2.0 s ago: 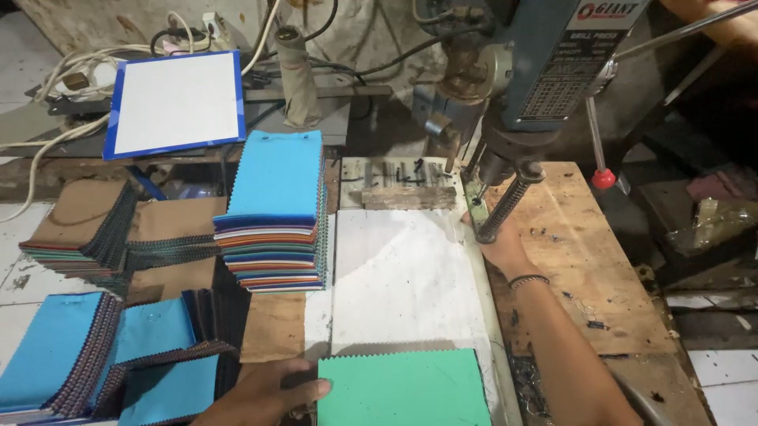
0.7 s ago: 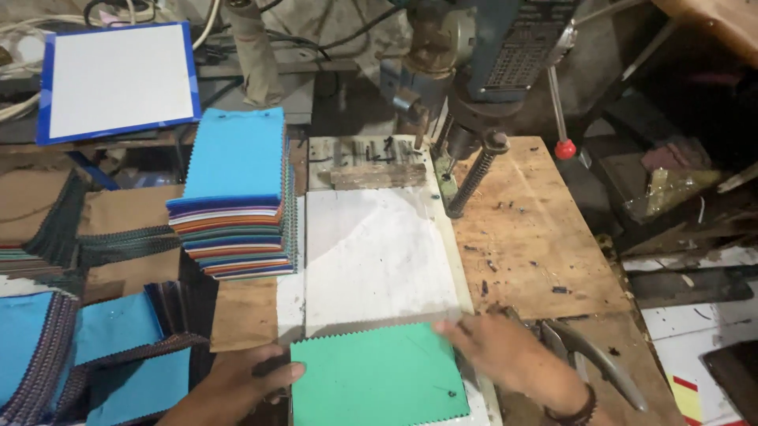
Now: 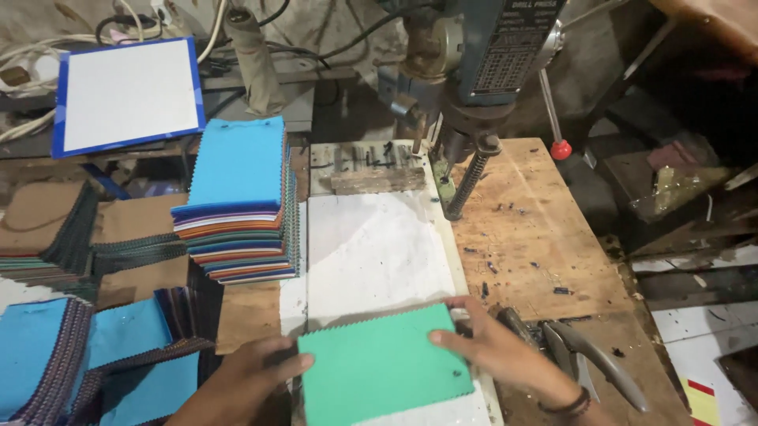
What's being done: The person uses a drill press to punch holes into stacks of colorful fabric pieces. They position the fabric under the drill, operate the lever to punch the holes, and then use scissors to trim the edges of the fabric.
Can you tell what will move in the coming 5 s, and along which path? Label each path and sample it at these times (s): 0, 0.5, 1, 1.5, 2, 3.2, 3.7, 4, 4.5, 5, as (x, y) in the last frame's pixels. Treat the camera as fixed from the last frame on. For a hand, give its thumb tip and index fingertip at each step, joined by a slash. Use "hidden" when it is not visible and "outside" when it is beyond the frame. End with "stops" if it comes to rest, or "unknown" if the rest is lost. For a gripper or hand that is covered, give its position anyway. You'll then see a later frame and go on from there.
green-topped fabric swatch stack: (385, 364) (421, 240) (405, 213) (401, 213) (401, 212) (404, 209) stops
drill press lever with red knobs: (553, 41) (553, 41) (553, 41) (553, 41) (553, 41) (553, 41) (553, 41) (553, 41) (582, 47) (575, 57)
left hand: (308, 358)/(297, 340) (365, 227)/(359, 237) (353, 203)/(345, 208) (351, 198)/(338, 201) (347, 188)/(325, 186) (401, 250)/(387, 196) (399, 249)/(384, 196) (399, 248)/(383, 196) (397, 249)/(387, 196) (399, 242)/(387, 193)
right hand: (435, 333)/(441, 304) (473, 222)/(477, 215) (464, 199)/(460, 193) (464, 202)/(464, 203) (463, 205)/(465, 207) (458, 200)/(461, 204) (480, 192)/(478, 197) (676, 74)/(656, 112) (659, 39)/(648, 71) outside

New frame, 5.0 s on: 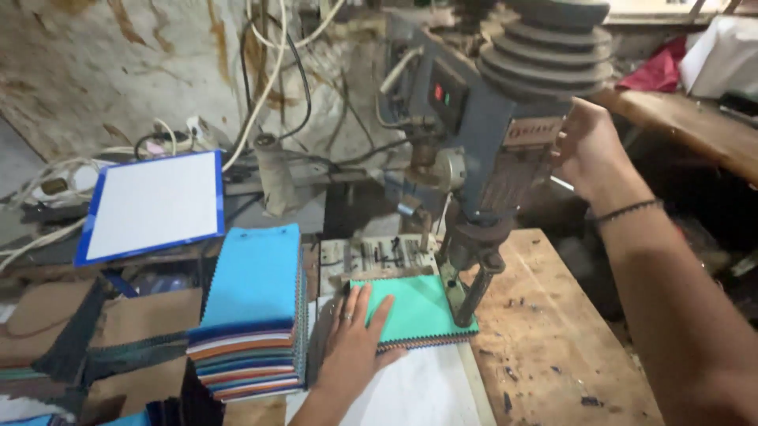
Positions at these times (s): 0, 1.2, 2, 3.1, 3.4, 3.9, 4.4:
drill press lever with red knobs: (559, 181) (566, 150) (575, 157) (567, 169) (563, 170) (565, 168) (560, 173)
right hand: (567, 113)/(554, 107) (675, 79)/(650, 113) (690, 118)/(656, 139) (694, 157)/(662, 177) (678, 166)/(667, 197) (590, 157)/(639, 191) (589, 169)/(640, 216)

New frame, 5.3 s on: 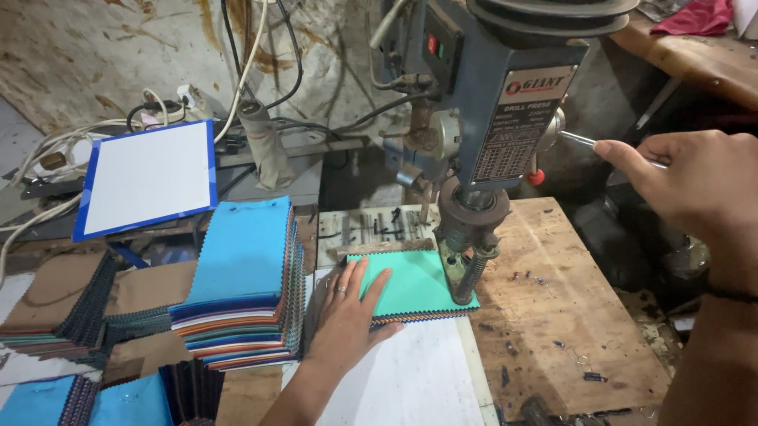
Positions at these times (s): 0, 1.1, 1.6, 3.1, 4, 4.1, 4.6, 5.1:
drill press lever with red knobs: (571, 136) (570, 144) (570, 144) (571, 152) (569, 155) stops
right hand: (601, 142)/(665, 192) (601, 151)/(641, 192) (600, 153)/(643, 204) (630, 157)/(614, 211) (630, 164)/(606, 209) (631, 165)/(604, 212) (628, 170)/(602, 210) (627, 176)/(596, 209)

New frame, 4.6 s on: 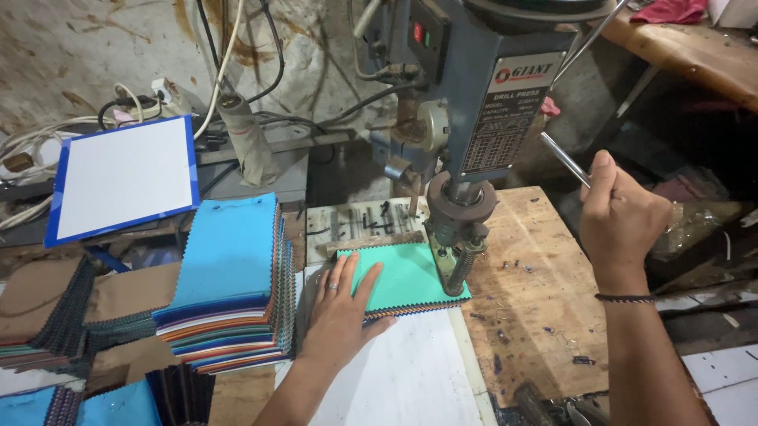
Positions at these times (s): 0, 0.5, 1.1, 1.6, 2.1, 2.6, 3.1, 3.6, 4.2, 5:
right hand: (611, 157)/(586, 197) (610, 162)/(580, 196) (604, 163)/(571, 198) (596, 163)/(571, 209) (590, 165)/(565, 213) (601, 168)/(558, 200) (595, 169)/(553, 198) (592, 168)/(550, 186) (588, 170)/(559, 157) (581, 170)/(541, 177)

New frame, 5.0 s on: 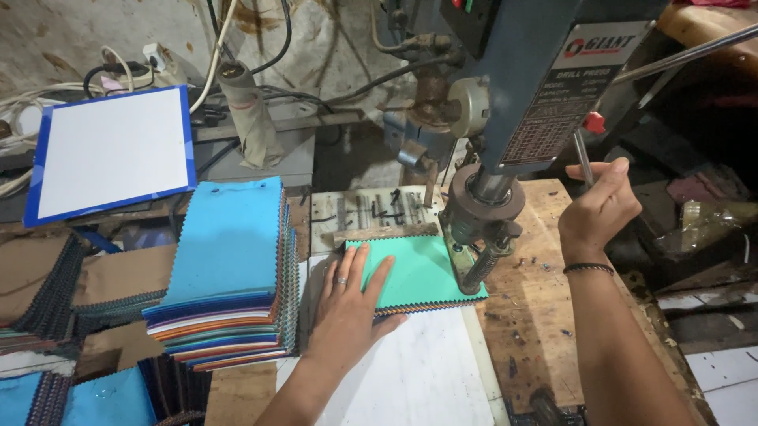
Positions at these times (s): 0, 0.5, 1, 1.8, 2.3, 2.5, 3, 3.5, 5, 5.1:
drill press lever with red knobs: (582, 146) (582, 147) (586, 144) (607, 134) (607, 134) (605, 135) (585, 144) stops
right hand: (624, 165)/(573, 171) (621, 162)/(569, 181) (625, 169)/(597, 215) (687, 161)/(708, 216) (694, 161)/(702, 221) (688, 163)/(683, 223) (614, 168)/(595, 207) (603, 162)/(583, 204) (600, 160)/(578, 199) (600, 160)/(576, 200)

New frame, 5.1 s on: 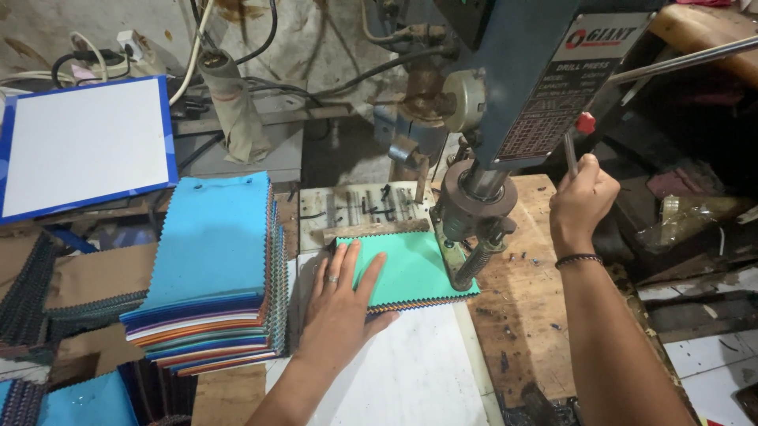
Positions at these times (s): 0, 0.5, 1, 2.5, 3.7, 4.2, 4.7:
drill press lever with red knobs: (570, 142) (568, 143) (568, 144) (565, 148) (578, 137) (591, 136) (587, 98)
small dark punched fabric scrap: hidden hidden (412, 345) (412, 345) (412, 345) (412, 345) (419, 362)
left hand: (397, 313)/(382, 257) (397, 312)/(382, 256) (398, 313)/(382, 255) (399, 306)/(388, 273) (399, 305)/(390, 273) (398, 313)/(391, 282) (413, 371)/(405, 354)
right hand: (590, 157)/(567, 197) (585, 158)/(569, 192) (583, 154)/(568, 188) (581, 151)/(555, 185) (572, 142)/(546, 168) (658, 156)/(609, 197) outside

